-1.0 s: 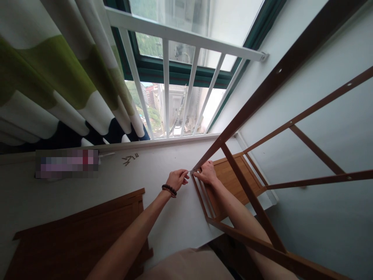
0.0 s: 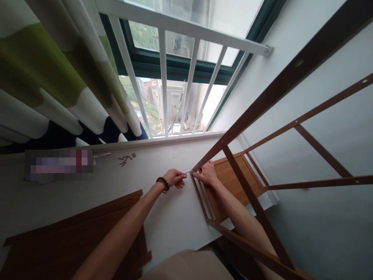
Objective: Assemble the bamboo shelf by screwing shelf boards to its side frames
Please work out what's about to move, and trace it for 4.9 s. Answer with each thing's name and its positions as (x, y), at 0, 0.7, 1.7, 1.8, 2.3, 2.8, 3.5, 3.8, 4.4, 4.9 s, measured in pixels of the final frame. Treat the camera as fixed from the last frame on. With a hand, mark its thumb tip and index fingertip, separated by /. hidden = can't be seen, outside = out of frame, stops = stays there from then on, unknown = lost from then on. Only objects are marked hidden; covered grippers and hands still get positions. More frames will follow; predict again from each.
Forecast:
left hand: (189, 177)/(188, 179) (186, 173)/(185, 173) (188, 175)/(187, 177) (187, 174)/(187, 176) (189, 169)/(189, 170) (189, 171)/(186, 172) (189, 171)/(187, 173) (190, 173)/(189, 174) (190, 169)/(189, 173) (193, 166)/(192, 171)

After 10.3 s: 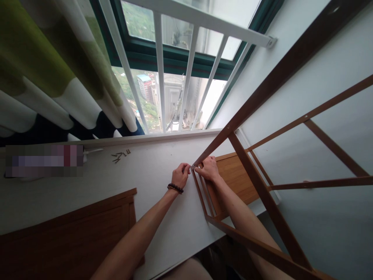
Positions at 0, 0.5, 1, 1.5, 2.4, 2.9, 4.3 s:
left hand: (190, 166)/(190, 169) (190, 165)/(190, 168) (190, 165)/(191, 168) (192, 166)/(193, 168) (185, 167)/(186, 177) (187, 169)/(184, 171) (188, 166)/(187, 168)

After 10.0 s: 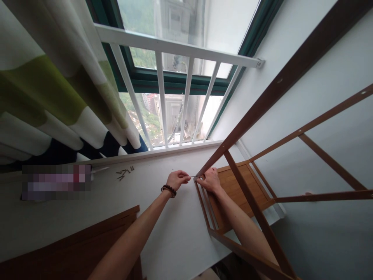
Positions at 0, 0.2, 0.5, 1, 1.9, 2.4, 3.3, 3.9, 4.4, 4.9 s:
left hand: (192, 179)/(188, 178) (191, 177)/(190, 177) (194, 176)/(193, 175) (192, 177)/(192, 179) (196, 181)/(198, 185) stops

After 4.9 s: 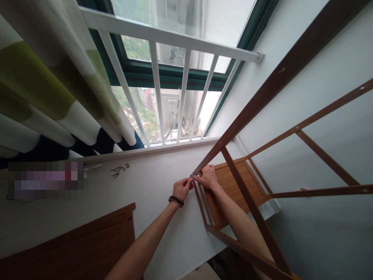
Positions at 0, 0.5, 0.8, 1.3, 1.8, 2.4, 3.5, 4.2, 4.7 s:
left hand: (193, 179)/(195, 182) (193, 178)/(195, 181) (193, 179)/(195, 183) (193, 179)/(195, 184) (193, 178)/(195, 184) (193, 175)/(194, 181) (192, 176)/(193, 175) (192, 174)/(192, 178) (192, 175)/(190, 173)

